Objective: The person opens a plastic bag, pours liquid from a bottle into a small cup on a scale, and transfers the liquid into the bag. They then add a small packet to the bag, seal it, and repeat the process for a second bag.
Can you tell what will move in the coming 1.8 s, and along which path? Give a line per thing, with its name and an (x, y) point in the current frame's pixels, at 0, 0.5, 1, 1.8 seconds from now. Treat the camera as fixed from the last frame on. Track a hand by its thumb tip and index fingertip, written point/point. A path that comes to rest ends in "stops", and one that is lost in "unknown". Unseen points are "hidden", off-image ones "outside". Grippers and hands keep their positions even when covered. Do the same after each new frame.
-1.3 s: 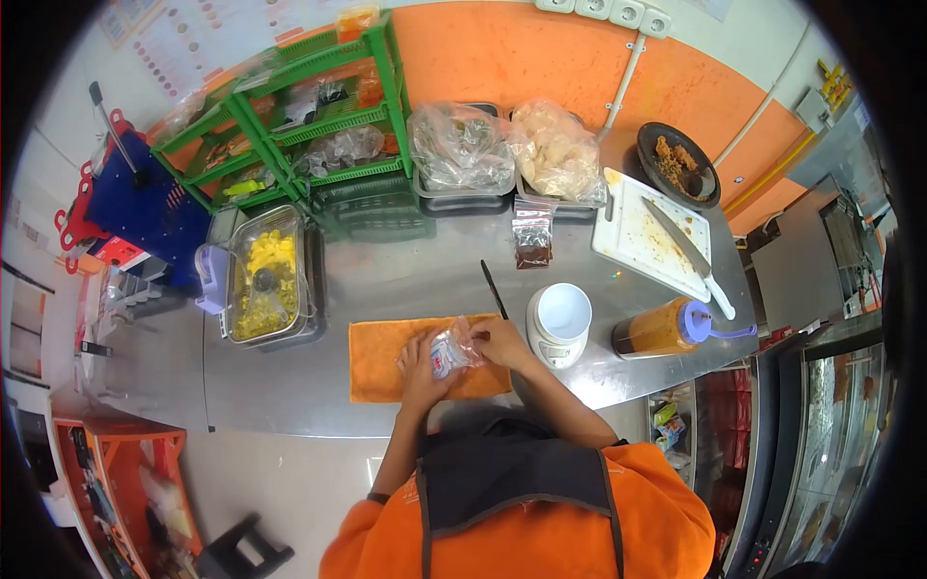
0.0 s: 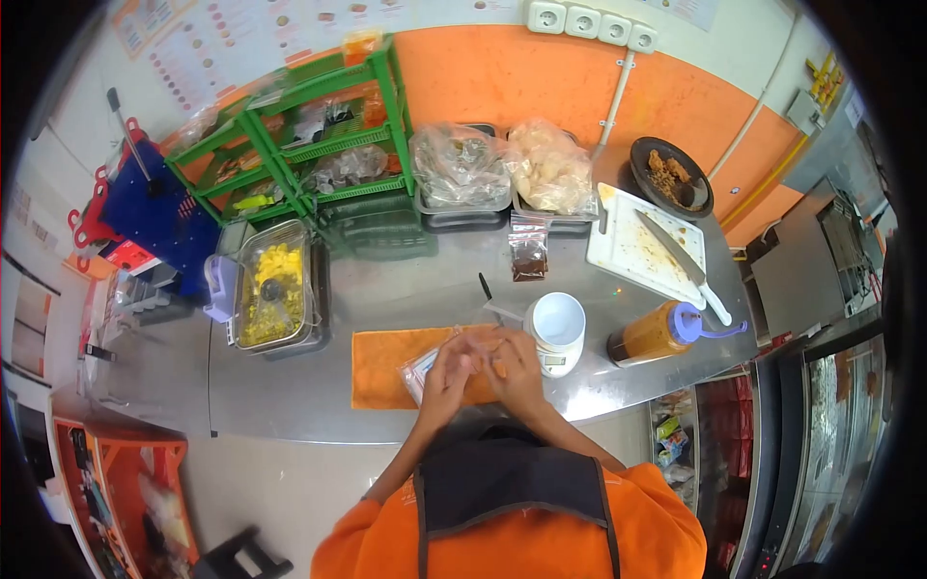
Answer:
small clear zip bag: (482, 352) (496, 366) (508, 365) (504, 379)
left hand: (475, 360)/(460, 335) (487, 366)/(485, 361) (504, 367)/(508, 367) (501, 373)/(507, 376)
right hand: (491, 350)/(496, 343) (517, 363)/(516, 355) (507, 378)/(513, 381) (504, 386)/(512, 389)

